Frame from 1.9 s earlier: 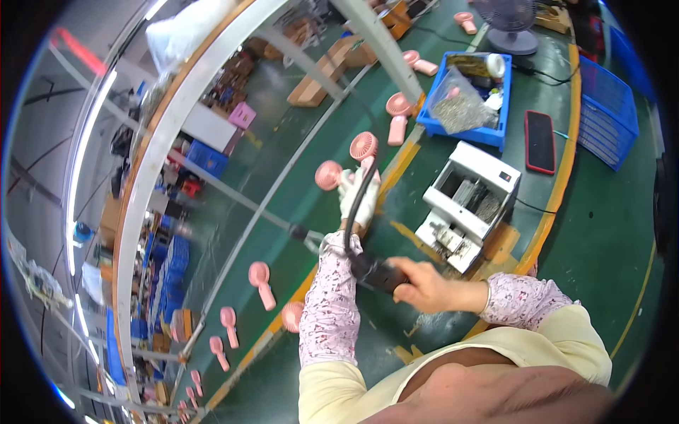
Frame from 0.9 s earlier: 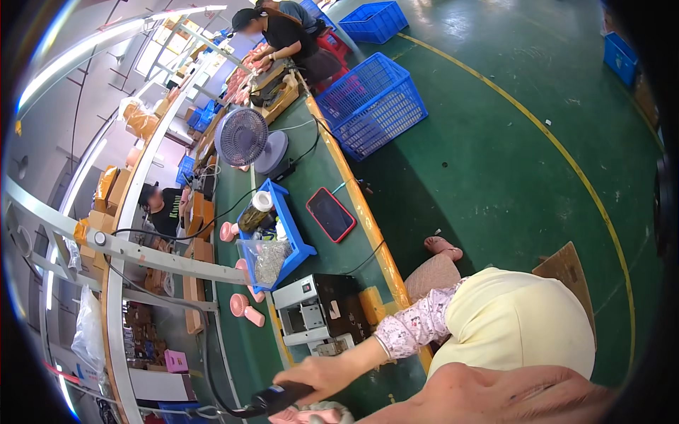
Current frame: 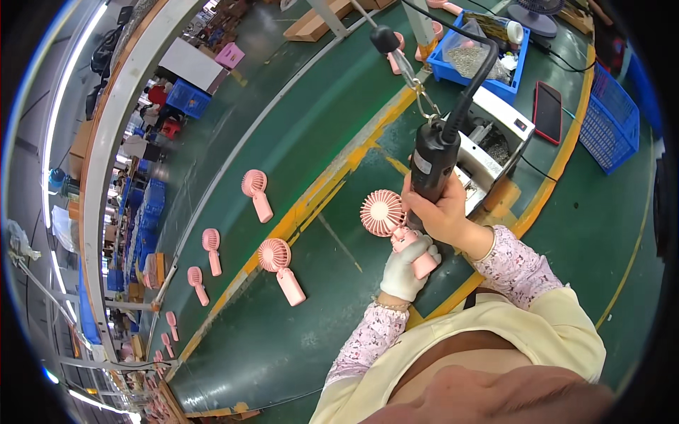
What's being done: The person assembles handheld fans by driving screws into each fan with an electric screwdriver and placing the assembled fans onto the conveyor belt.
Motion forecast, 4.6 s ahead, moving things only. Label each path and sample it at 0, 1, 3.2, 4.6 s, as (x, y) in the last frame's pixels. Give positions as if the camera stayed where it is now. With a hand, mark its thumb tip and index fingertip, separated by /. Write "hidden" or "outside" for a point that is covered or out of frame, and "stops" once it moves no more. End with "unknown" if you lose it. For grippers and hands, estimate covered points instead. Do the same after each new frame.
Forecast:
black electric screwdriver: (432, 170) (465, 142) (430, 170) (414, 145)
pink handheld fan: (397, 230) (394, 231) (368, 160) (363, 71)
pink handheld fan: (257, 194) (257, 194) (257, 194) (410, 232)
left hand: (423, 243)/(422, 236) (427, 229)/(429, 227) (379, 174)/(377, 173) (426, 256)/(425, 245)
right hand: (403, 198)/(409, 175) (426, 159)/(443, 136) (411, 197)/(410, 166) (399, 175)/(419, 136)

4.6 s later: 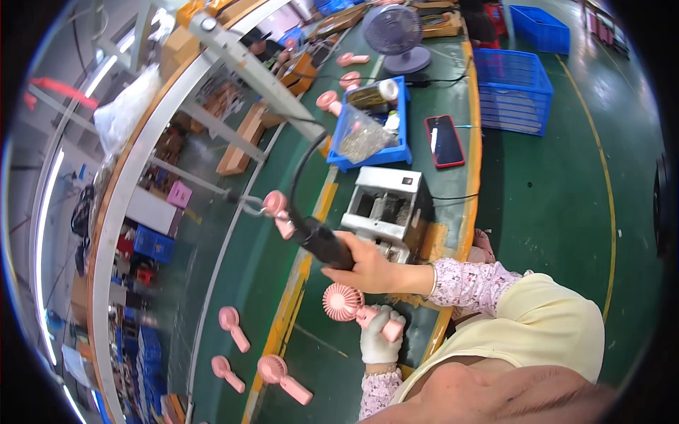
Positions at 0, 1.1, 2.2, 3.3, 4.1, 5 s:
black electric screwdriver: (327, 247) (352, 262) (356, 267) (351, 258) (350, 281) (362, 251)
left hand: (393, 321)/(388, 313) (396, 309)/(389, 304) (406, 319)/(402, 308) (410, 311)/(403, 300) (420, 314)/(408, 300) (419, 314)/(414, 304)
right hand: (326, 274)/(327, 239) (341, 293)/(338, 270) (346, 301)/(343, 277) (342, 285)/(345, 266) (341, 309)/(338, 292) (344, 279)/(346, 257)

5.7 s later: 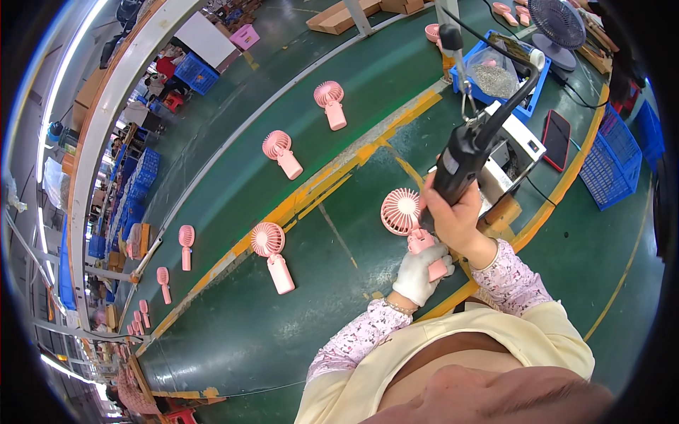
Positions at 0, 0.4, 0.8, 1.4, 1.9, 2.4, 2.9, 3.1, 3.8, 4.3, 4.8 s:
black electric screwdriver: (458, 170) (447, 180) (444, 181) (437, 190) (454, 188) (410, 217) (434, 204) (428, 187) (427, 187) (463, 162) (461, 166)
pink handheld fan: (413, 230) (412, 229) (410, 228) (411, 230) (419, 230) (430, 43) stops
pink handheld fan: (331, 104) (331, 104) (331, 104) (331, 104) (331, 104) (371, 71) (348, 100) (314, 133) (315, 221) (372, 236) (406, 246)
pink handheld fan: (281, 153) (281, 153) (281, 153) (281, 153) (281, 153) (281, 153) (351, 93) (303, 139) (281, 230) (288, 230) (288, 230)
left hand: (447, 263)/(446, 250) (452, 271)/(453, 256) (452, 270)/(451, 253) (448, 273)/(450, 260) (445, 270)/(445, 258) (392, 71)/(383, 82) (348, 124)/(323, 125) (321, 160)/(296, 162) (336, 243)/(309, 233) (381, 251)/(392, 237) (423, 276)/(432, 262)
right hand: (430, 191)/(440, 161) (421, 203)/(430, 169) (413, 208)/(422, 182) (407, 216)/(415, 193) (422, 214)/(426, 185) (408, 245)/(411, 199) (417, 228)/(429, 180) (405, 217)/(413, 187) (402, 205)/(411, 187) (454, 175)/(444, 135) (477, 175)/(431, 151)

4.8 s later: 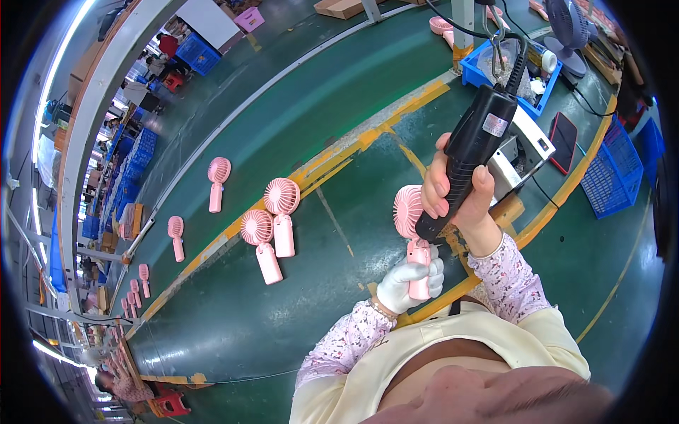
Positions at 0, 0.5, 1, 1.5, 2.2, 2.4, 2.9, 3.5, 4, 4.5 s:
black electric screwdriver: (470, 157) (462, 162) (451, 168) (473, 155) (467, 159) (471, 157) (463, 163) (446, 185) (480, 130) (474, 133)
pink handheld fan: (414, 238) (417, 251) (412, 239) (423, 212) (416, 218) (416, 219) stops
left hand: (421, 269)/(430, 255) (422, 272)/(436, 256) (435, 250)/(428, 240) (435, 236)/(431, 227) (438, 238)/(437, 228) (438, 238)/(432, 229) (437, 239)/(436, 229) (442, 248)/(444, 238) (432, 236)/(434, 231) (442, 240)/(439, 235)
right hand: (486, 168)/(438, 140) (476, 181)/(426, 153) (433, 193)/(428, 155) (454, 173)/(451, 138) (444, 180)/(444, 146) (450, 175)/(449, 141) (439, 183)/(442, 150) (420, 212)/(423, 186) (448, 155)/(469, 130) (445, 156)/(466, 131)

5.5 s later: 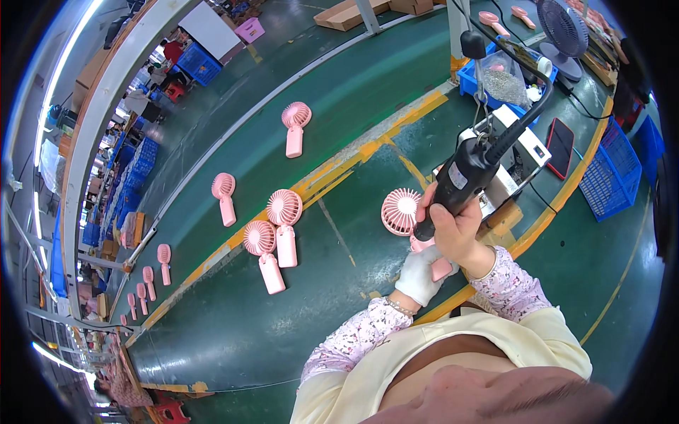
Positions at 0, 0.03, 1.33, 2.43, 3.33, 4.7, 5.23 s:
black electric screwdriver: (456, 185) (456, 185) (439, 200) (465, 195) (480, 145) (443, 178) (458, 162)
pink handheld fan: (413, 231) (412, 231) (410, 51) stops
pink handheld fan: (295, 127) (295, 127) (300, 115) (339, 208) (375, 243) (392, 237) (385, 249)
left hand: (452, 268)/(451, 255) (453, 268)/(452, 255) (327, 127)/(316, 114) (408, 238)/(406, 233) (427, 237)/(424, 238) (430, 239)/(431, 237) (444, 243)/(442, 243)
right hand: (431, 205)/(439, 181) (430, 206)/(438, 182) (424, 226)/(424, 189) (435, 212)/(450, 173) (450, 162)/(463, 145) (412, 197)/(422, 182) (432, 180)/(435, 154)

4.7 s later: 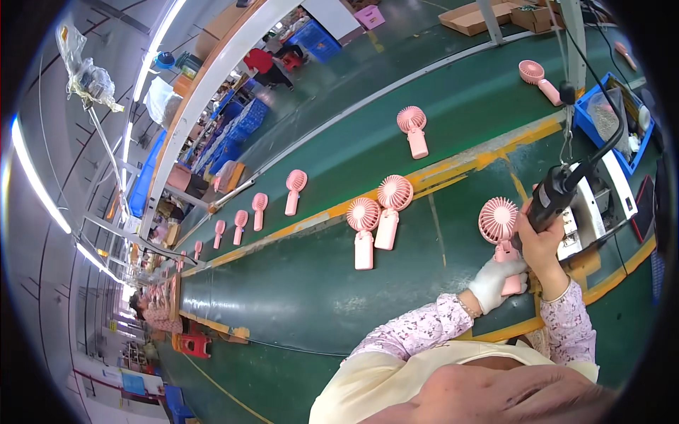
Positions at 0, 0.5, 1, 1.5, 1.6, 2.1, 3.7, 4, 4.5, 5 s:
black electric screwdriver: (548, 201) (562, 191) (561, 210) (560, 211) (558, 211) (579, 207) (560, 204) (555, 206) (535, 198) (561, 204)
pink handheld fan: (503, 240) (516, 235) (509, 238) (513, 240) (514, 238) (507, 239) (503, 238) (504, 238) (499, 238) (496, 201)
left hand: (520, 260)/(522, 258) (530, 268)/(528, 267) (529, 264)/(522, 258) (530, 265)/(525, 261) (530, 266)/(526, 261) (524, 259)/(522, 259) (521, 284)/(526, 277) (522, 273)/(526, 268) (517, 291)/(522, 282) (501, 232)/(501, 223)
right hand: (519, 212)/(531, 201) (536, 202)/(545, 178) (539, 215)/(547, 188) (537, 220)/(551, 191) (537, 220)/(552, 190) (552, 213)/(567, 184) (524, 217)/(543, 184) (524, 218)/(541, 181) (505, 217)/(518, 191) (525, 217)/(544, 182)

